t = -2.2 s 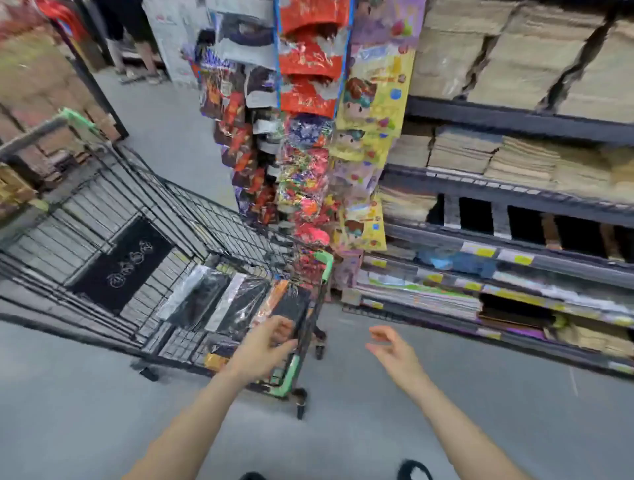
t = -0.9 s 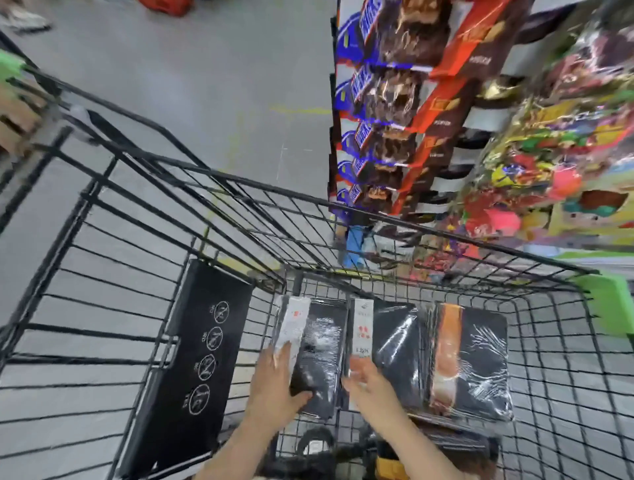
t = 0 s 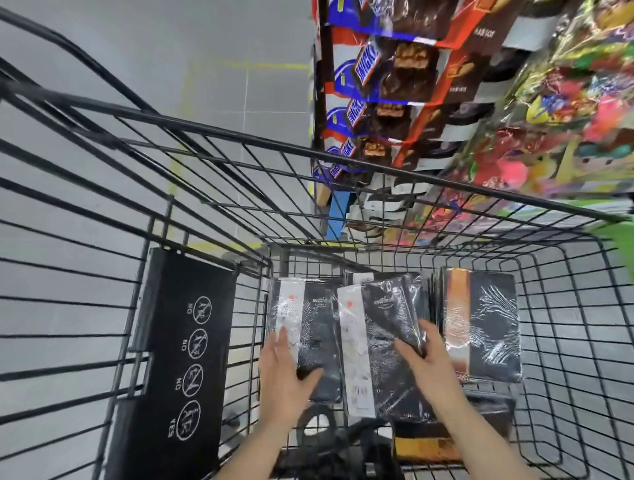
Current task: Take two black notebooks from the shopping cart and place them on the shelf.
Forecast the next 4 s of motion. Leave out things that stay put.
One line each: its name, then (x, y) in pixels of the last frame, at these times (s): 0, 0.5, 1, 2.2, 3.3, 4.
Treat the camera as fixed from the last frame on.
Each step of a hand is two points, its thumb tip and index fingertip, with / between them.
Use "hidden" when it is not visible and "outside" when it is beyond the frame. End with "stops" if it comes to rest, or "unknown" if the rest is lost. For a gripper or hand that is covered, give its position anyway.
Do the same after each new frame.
black notebook with patterned white band: (307, 336) (309, 340) (329, 347) outside outside outside
black notebook with patterned white band: (381, 346) (386, 340) (413, 355) outside outside outside
left hand: (327, 364)/(284, 321) (294, 351)/(273, 322) (315, 339)/(304, 291) outside outside outside
right hand: (394, 339)/(409, 315) (409, 344)/(425, 322) (459, 353)/(469, 310) outside outside outside

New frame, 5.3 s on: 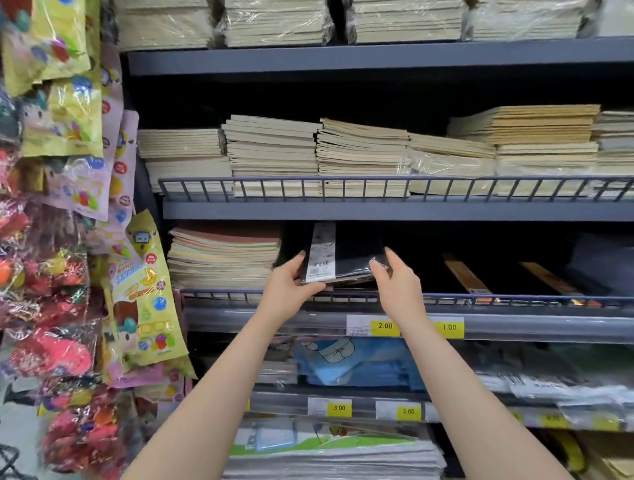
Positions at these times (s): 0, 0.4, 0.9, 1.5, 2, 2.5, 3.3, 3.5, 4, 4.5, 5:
black notebook with patterned white band: (342, 255) (339, 264) (348, 269) stops
left hand: (325, 283)/(302, 249) (320, 285)/(309, 263) (315, 274)/(307, 262) (141, 181)/(144, 227) unknown
right hand: (374, 259)/(388, 246) (369, 277)/(374, 270) (362, 277)/(358, 271) (303, 231)/(290, 243) unknown

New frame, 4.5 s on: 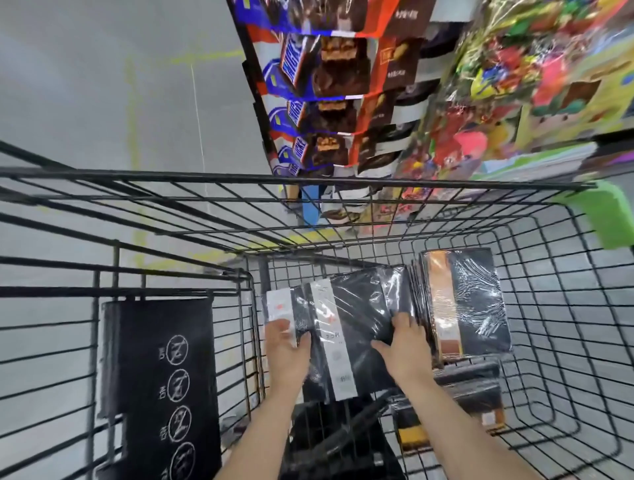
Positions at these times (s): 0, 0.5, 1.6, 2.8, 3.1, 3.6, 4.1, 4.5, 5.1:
black notebook with patterned white band: (295, 332) (292, 340) (291, 362) outside outside outside outside outside outside
black notebook with white 25K band: (355, 332) (349, 328) (509, 365) outside outside outside outside outside outside
left hand: (304, 334)/(291, 322) (293, 353)/(271, 338) (248, 331)/(235, 250) outside outside outside outside outside outside
right hand: (372, 338)/(392, 318) (370, 333)/(384, 319) (571, 374)/(592, 295) outside outside outside outside outside outside

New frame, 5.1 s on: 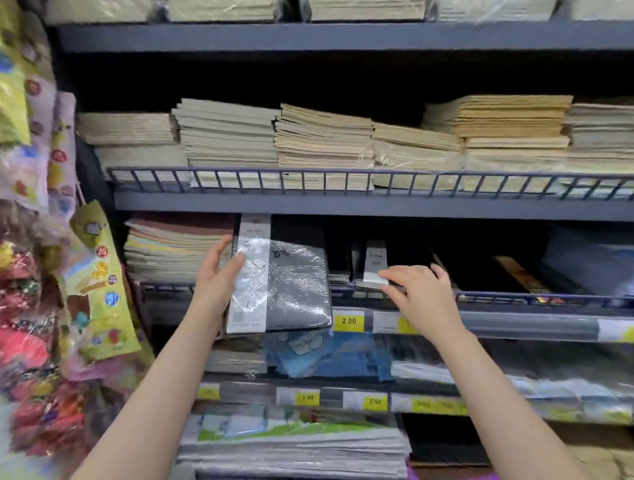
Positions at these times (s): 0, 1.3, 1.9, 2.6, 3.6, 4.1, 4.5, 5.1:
black notebook with patterned white band: (280, 274) (326, 278) (312, 251) stops
left hand: (244, 253)/(233, 233) (288, 293)/(268, 263) (282, 277)/(268, 251) (236, 250)/(232, 252) unknown
right hand: (382, 283)/(378, 274) (370, 297)/(373, 270) (343, 262)/(356, 249) (353, 259)/(355, 266) unknown

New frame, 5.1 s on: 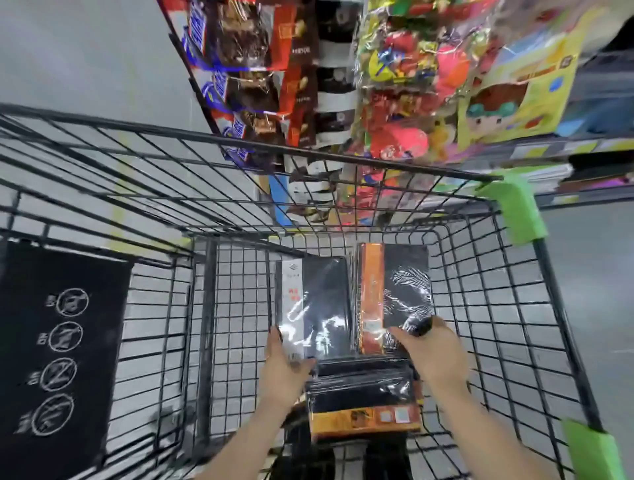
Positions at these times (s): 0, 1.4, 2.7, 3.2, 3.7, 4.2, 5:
black notebook with white 25K band: (314, 307) (465, 288) outside outside outside outside outside
black notebook with orange band: (396, 297) outside outside outside outside outside outside
left hand: (314, 357)/(279, 324) (524, 332)/(384, 278) outside outside outside outside outside
right hand: (383, 325)/(416, 330) outside outside outside outside outside outside

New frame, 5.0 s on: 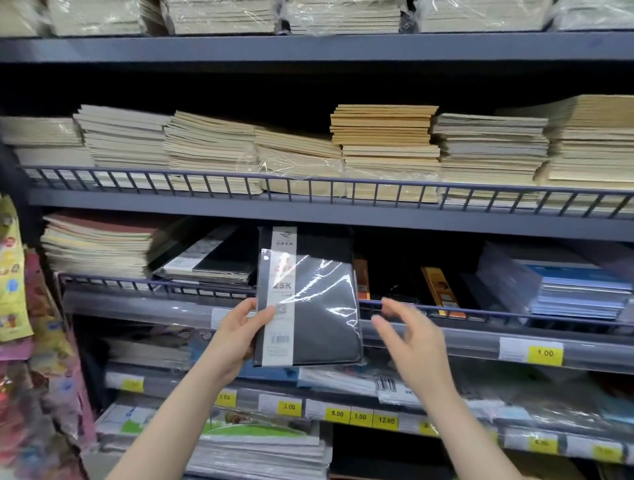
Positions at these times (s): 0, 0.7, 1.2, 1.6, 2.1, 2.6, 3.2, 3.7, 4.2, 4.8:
black notebook with white 25K band: (309, 295) (303, 265) (301, 263) (301, 263) (301, 263) (301, 263) hidden hidden hidden hidden
left hand: (274, 306)/(279, 304) (233, 281)/(237, 265) (235, 260)/(234, 255) (221, 331)/(226, 331) outside unknown
right hand: (374, 317)/(380, 293) (334, 279)/(341, 269) (326, 273)/(333, 255) (307, 332)/(307, 344) (121, 389)/(114, 406) unknown

